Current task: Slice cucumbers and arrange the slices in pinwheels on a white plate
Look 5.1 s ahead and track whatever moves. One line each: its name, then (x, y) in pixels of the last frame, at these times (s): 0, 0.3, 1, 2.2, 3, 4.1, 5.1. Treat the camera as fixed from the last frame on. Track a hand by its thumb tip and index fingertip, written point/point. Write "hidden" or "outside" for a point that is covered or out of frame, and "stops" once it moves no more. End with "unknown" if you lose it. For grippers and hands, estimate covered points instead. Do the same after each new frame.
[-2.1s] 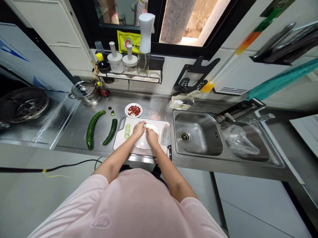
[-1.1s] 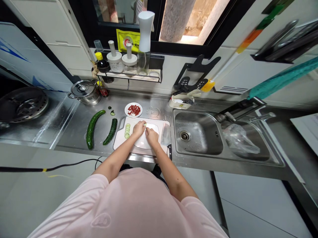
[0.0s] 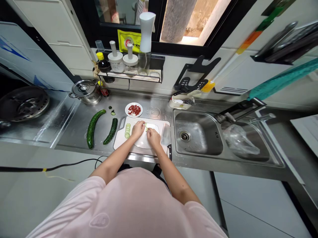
thin cucumber slice: (127, 136) (127, 136) (127, 136) (127, 134) (140, 134) (139, 132) (145, 132)
left hand: (144, 126)/(145, 124) (136, 130)/(136, 128) (126, 138)/(124, 136) (130, 135)/(128, 135) (140, 135)/(138, 133) (141, 135)/(138, 126) (144, 133)/(141, 131)
right hand: (148, 131)/(148, 129) (153, 138)/(151, 137) (153, 140)/(151, 139) (153, 140)/(151, 139) (142, 134)/(141, 135) (144, 134)/(143, 136) (148, 132)/(147, 133)

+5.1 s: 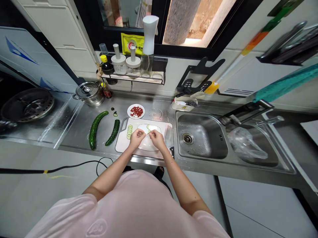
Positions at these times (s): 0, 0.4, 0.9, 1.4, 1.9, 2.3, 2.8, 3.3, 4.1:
left hand: (146, 135)/(143, 133) (147, 131)/(146, 130) (146, 130)/(147, 128) (146, 129)/(146, 128) (146, 129)/(146, 127) stops
right hand: (150, 134)/(149, 135) (151, 130)/(151, 130) (151, 128)/(151, 128) (151, 128)/(151, 128) (151, 128)/(152, 127) (153, 128)/(154, 127) stops

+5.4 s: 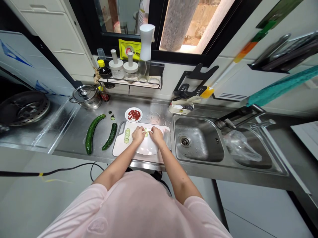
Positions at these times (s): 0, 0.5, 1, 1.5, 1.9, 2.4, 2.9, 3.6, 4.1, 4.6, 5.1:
thin cucumber slice: hidden hidden hidden hidden (127, 140) (127, 140) (127, 140) (126, 139) (125, 140) (138, 137) (143, 139)
left hand: (146, 132)/(144, 131) (146, 132)/(144, 131) (146, 131)/(144, 131) (145, 131)/(144, 131) (143, 132)/(143, 131) (136, 140)/(136, 139) (126, 142)/(124, 141) (127, 141)/(124, 141) (126, 140)/(125, 139) (138, 137)/(136, 135) (144, 140)/(142, 136)
right hand: (150, 131)/(152, 130) (151, 131)/(152, 131) (152, 132)/(152, 132) (153, 133)/(152, 133) (152, 138)/(151, 138) (152, 144)/(151, 144) (155, 146)/(154, 146) (155, 146)/(153, 146) (155, 146)/(153, 147) (151, 142)/(151, 140) (145, 139)/(145, 138)

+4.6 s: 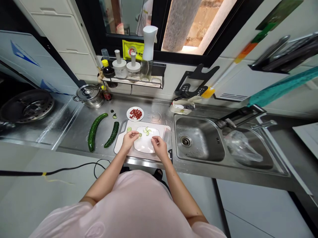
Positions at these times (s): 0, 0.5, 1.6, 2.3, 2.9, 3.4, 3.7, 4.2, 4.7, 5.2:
thin cucumber slice: (140, 135) (145, 136) (147, 135) (146, 134) (147, 137) (150, 144) (151, 139) stops
left hand: (139, 135)/(138, 133) (146, 137)/(144, 134) (147, 135)/(145, 131) (148, 136)/(145, 129) (147, 140)/(147, 133) (150, 144)/(150, 138) (151, 142)/(153, 137) (152, 140)/(154, 138) (153, 140)/(154, 137) (154, 138)/(154, 136)
right hand: (152, 140)/(152, 139) (147, 137)/(146, 136) (149, 136)/(148, 137) (149, 136)/(148, 137) (149, 140)/(149, 141) (153, 145)/(152, 147) (156, 143)/(155, 145) (157, 143)/(157, 143) stops

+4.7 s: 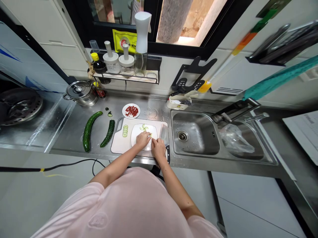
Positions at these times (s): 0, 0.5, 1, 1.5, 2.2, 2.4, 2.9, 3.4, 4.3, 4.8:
left hand: (151, 137)/(151, 134) (151, 136)/(151, 133) (151, 135)/(151, 133) (151, 135)/(151, 133) (151, 136)/(151, 133) (151, 136)/(151, 133) (151, 135)/(151, 133) (151, 136)/(151, 133) (146, 142)/(148, 141) (123, 138)/(122, 136)
right hand: (153, 142)/(152, 140) (153, 141)/(153, 138) (153, 141)/(154, 138) (154, 141)/(154, 139) (153, 141)/(153, 139) (153, 141)/(153, 139) (153, 140)/(154, 139) (153, 140)/(154, 140) (150, 145)/(149, 144) (150, 148)/(148, 147)

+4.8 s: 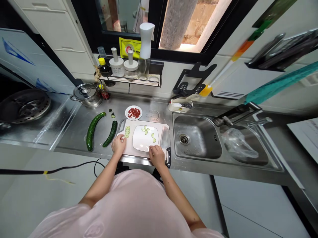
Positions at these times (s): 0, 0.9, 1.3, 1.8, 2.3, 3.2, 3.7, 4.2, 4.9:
thin cucumber slice: (127, 136) (127, 136) (126, 136) (126, 134) (132, 131) (140, 133) stops
left hand: (125, 138)/(124, 136) (126, 137)/(124, 136) (126, 137)/(125, 137) (126, 135)/(124, 135) (132, 133)/(130, 132) (135, 130)/(143, 137) (142, 137)/(143, 132) stops
right hand: (151, 149)/(149, 148) (150, 149)/(148, 149) (151, 149)/(149, 148) (151, 149)/(149, 148) (149, 139)/(147, 137) (142, 132)/(142, 133) (143, 135)/(143, 138) (143, 136)/(144, 139) (145, 137)/(146, 138)

